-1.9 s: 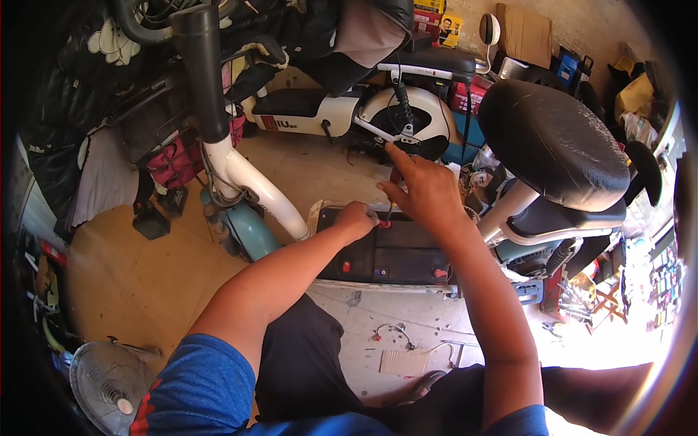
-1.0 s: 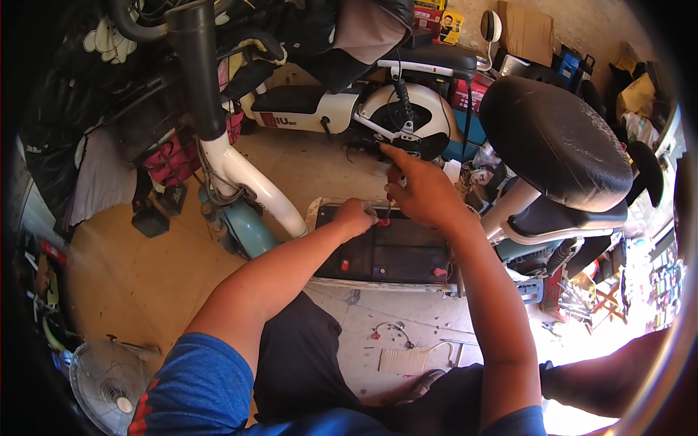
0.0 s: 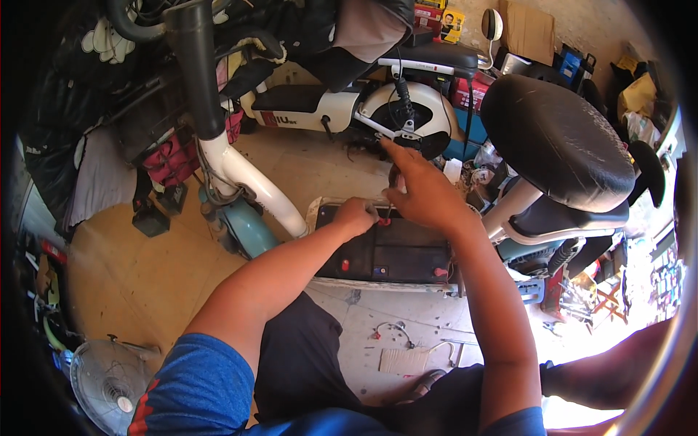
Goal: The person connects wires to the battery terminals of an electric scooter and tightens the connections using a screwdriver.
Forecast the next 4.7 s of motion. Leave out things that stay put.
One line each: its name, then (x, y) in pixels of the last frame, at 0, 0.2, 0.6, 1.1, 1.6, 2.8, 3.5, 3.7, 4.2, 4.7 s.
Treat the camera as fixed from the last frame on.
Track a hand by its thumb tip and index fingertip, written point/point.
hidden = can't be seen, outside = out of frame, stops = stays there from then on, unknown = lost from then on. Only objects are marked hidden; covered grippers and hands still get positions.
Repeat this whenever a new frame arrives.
red-handled screwdriver: (393, 181) (393, 182) (393, 184) (391, 181) (392, 180) (388, 178) (389, 162) (400, 175) (429, 204) (421, 210)
yellow battery wire with red end cap: (382, 220) (380, 220) (381, 221) (383, 219) (382, 221) (381, 221) (388, 222) (382, 222) (389, 219) (396, 221)
left hand: (376, 218)/(374, 220) (374, 216)/(373, 220) (377, 220)/(378, 218) (377, 217)/(378, 218) (377, 219)/(378, 219) (377, 217)/(377, 217) (380, 220)/(378, 219) (376, 217)/(374, 217) (391, 221)/(383, 220) (394, 221)/(378, 215)
right hand: (386, 183)/(387, 150) (385, 187)/(386, 156) (386, 191)/(382, 155) (380, 187)/(380, 152) (384, 181)/(390, 156) (377, 177)/(387, 162) (370, 147)/(376, 164) (368, 158)/(380, 173) (410, 203)/(412, 214) (411, 226)/(417, 221)

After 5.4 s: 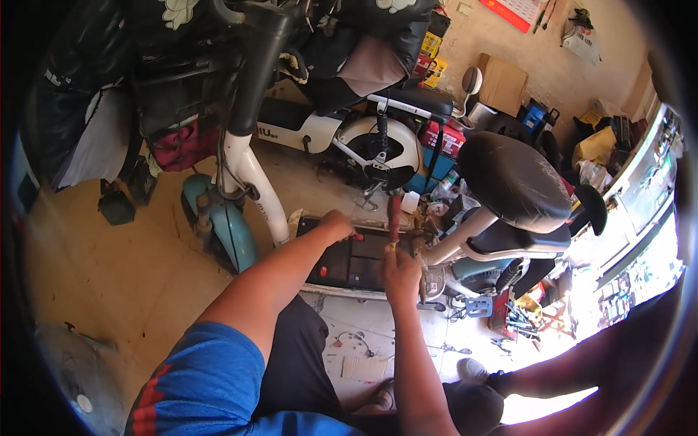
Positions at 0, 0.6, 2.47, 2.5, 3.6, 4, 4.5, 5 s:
red-handled screwdriver: (394, 231) (382, 239) (465, 279) (466, 282) (446, 281) (437, 269) stops
yellow battery wire with red end cap: (356, 235) (346, 232) hidden hidden hidden hidden (330, 229) (332, 211)
small terminal screw: hidden hidden (374, 243) (375, 242) (375, 249) (374, 234) (387, 238) (388, 244)
left hand: (358, 236)/(347, 233) (338, 231)/(326, 224) (369, 242)/(376, 242) (370, 242)/(377, 242) (369, 246)/(375, 246) (367, 228)/(374, 233) (292, 240)/(292, 236) (312, 218)/(306, 220)
right hand: (389, 254)/(389, 252) (381, 263)/(388, 245) (480, 294)/(481, 281) (479, 297)/(480, 284) (461, 294)/(467, 280) (463, 277)/(460, 272) (467, 274)/(464, 268) (468, 279)/(467, 273)

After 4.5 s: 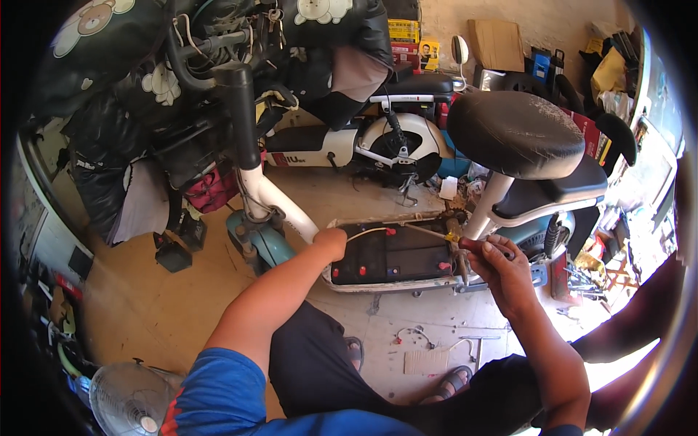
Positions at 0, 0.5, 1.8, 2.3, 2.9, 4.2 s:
red-handled screwdriver: (462, 242) (465, 245) (449, 249) (441, 255) (433, 244) (378, 213)
yellow battery wire with red end cap: (369, 231) (366, 214) (378, 220) (369, 219) (368, 210) (358, 205)
small terminal screw: (404, 225) (406, 230) (390, 241) (387, 249) (381, 239) hidden
left hand: (335, 249)/(335, 246) (349, 225)/(344, 228) (368, 213)/(357, 216) (345, 219)/(344, 225) (343, 206)/(344, 207) (336, 219)/(344, 210)
right hand: (490, 243)/(489, 237) (493, 248)/(493, 242) (469, 246)/(470, 245) (461, 253)/(464, 249) (453, 244)/(456, 239) (381, 218)/(388, 207)

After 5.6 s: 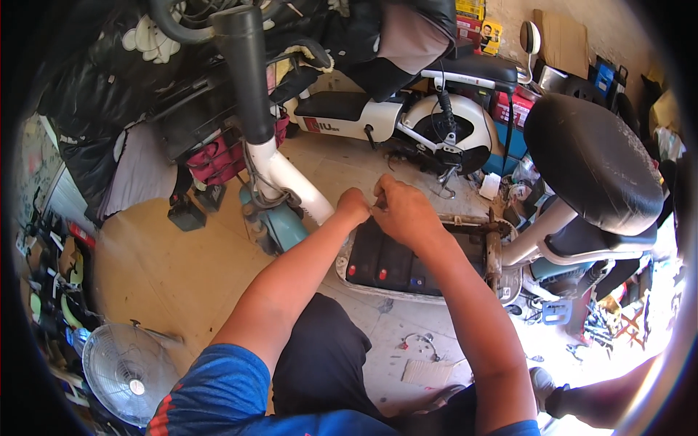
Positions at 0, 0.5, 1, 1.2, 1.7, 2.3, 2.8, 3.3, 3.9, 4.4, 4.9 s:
red-handled screwdriver: (381, 201) (353, 173) (354, 178) (354, 181) (354, 190) (349, 184) (348, 183) (352, 179) stops
left hand: (368, 210)/(360, 207) (366, 199)/(359, 195) (372, 201)/(365, 201) (404, 248)/(393, 238) (418, 216)/(412, 195) stops
right hand: (376, 207)/(383, 193) (346, 185)/(354, 160) (349, 189)/(350, 165) (354, 186)/(354, 159) (350, 197)/(347, 168) (344, 187)/(345, 168) (341, 190)/(344, 167) (344, 185)/(351, 165) (347, 186)/(351, 162) (346, 182)/(348, 162) (347, 183)/(356, 163)

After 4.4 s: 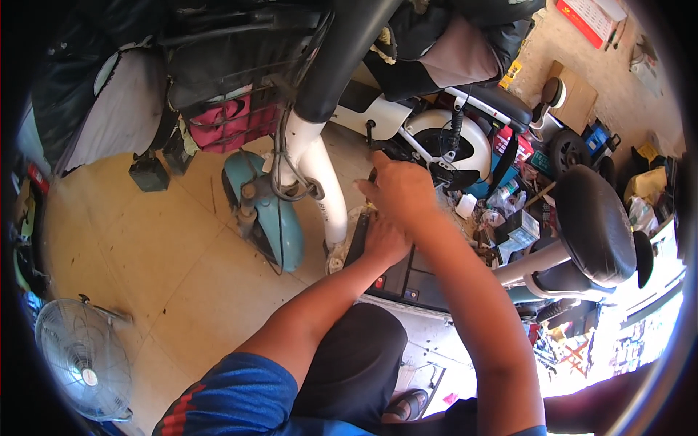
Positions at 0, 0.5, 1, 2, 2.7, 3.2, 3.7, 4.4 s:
left hand: (417, 225)/(410, 203) (414, 226)/(408, 205) (416, 223)/(411, 200) (424, 228)/(411, 200) (420, 227)/(413, 201) (421, 227)/(414, 199) (420, 229)/(412, 207) (416, 237)/(404, 221)
right hand: (366, 183)/(372, 162) (364, 183)/(377, 165) (368, 188)/(378, 166) (365, 187)/(372, 165) (362, 180)/(375, 166) (366, 180)/(380, 170) (363, 179)/(375, 171) (358, 148)/(362, 168)

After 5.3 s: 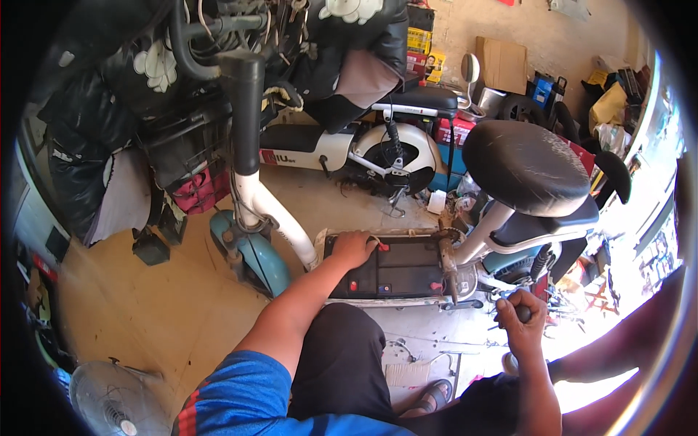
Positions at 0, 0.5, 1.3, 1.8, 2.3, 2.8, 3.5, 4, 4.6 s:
red-handled screwdriver: (520, 313) (518, 332) (505, 338) (500, 342) (494, 351) (497, 329) (486, 333) (480, 337) (517, 325)
left hand: (375, 243)/(368, 237) (373, 239)/(374, 233) (376, 241)/(374, 235) (333, 253)/(330, 231) (329, 254)/(323, 233) (328, 246)/(324, 233) (345, 246)/(348, 230) (368, 241)/(368, 234) (413, 355)/(412, 353)
right hand: (499, 299)/(506, 316) (492, 322)/(502, 335) (479, 333)/(494, 340) (475, 340)/(491, 344) (470, 354)/(486, 352) (478, 330)/(483, 329) (505, 321)/(504, 323) (492, 327)/(491, 330) (520, 307)/(527, 299)

